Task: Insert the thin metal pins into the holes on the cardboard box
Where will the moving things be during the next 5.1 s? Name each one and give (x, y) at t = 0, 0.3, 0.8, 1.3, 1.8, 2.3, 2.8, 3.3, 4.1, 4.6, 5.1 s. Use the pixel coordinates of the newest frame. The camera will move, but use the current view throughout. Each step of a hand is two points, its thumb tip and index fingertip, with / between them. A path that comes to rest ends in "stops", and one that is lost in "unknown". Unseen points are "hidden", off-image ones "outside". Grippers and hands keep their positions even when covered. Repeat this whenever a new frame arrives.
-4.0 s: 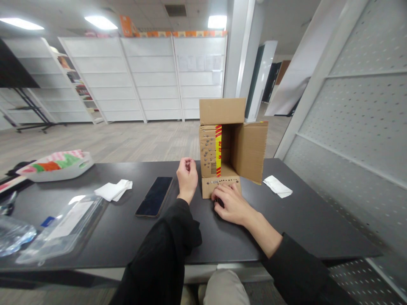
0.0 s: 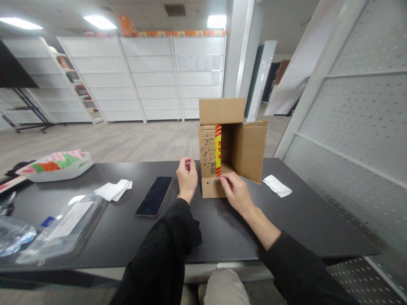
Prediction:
thin metal pin: hidden hidden hidden hidden hidden hidden (213, 210) (210, 211) (209, 209) (209, 208) (216, 193)
right hand: (222, 179)/(218, 180) (219, 181)/(218, 181) (221, 177)/(220, 179) (220, 182)/(219, 183) (221, 196)/(216, 194) (218, 203)/(214, 202) (215, 205)/(214, 203) (211, 207)/(213, 205) (210, 214)/(210, 207) (209, 216)/(208, 206) (214, 193)/(214, 198)

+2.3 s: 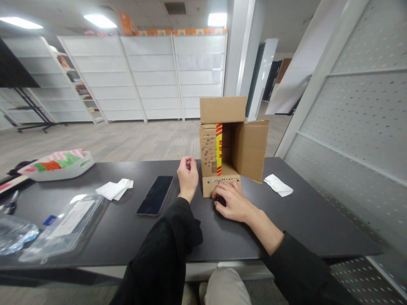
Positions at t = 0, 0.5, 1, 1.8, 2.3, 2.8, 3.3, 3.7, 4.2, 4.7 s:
thin metal pin: hidden (214, 209) (211, 210) (210, 208) (209, 207) (216, 192) (223, 177) (224, 177) (222, 179) (220, 180)
right hand: (219, 203)/(215, 201) (216, 204)/(214, 202) (212, 206)/(214, 204) (211, 213)/(211, 207) (210, 215)/(209, 206) (215, 192)/(214, 197) (229, 175)/(224, 177) (229, 175)/(224, 177) (227, 176)/(223, 177) (222, 180)/(221, 182)

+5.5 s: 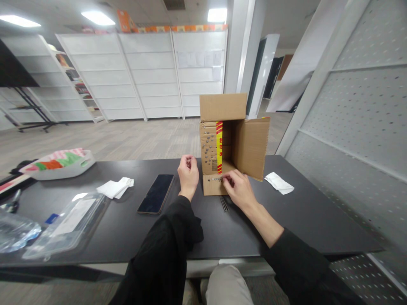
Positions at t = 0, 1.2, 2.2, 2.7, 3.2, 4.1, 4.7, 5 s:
right hand: (225, 179)/(222, 180) (225, 181)/(221, 181) (216, 202)/(216, 200) (214, 206)/(214, 204) (214, 210)/(213, 205) stops

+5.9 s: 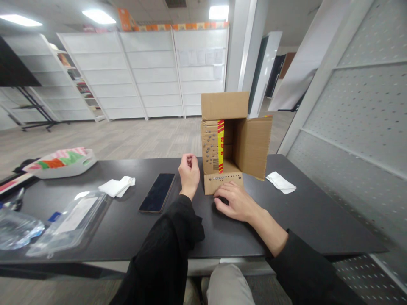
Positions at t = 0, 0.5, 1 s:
thin metal pin: (222, 186) (226, 176) (227, 174)
right hand: (216, 200)/(216, 203) (233, 173)/(228, 176) (233, 172)/(228, 174)

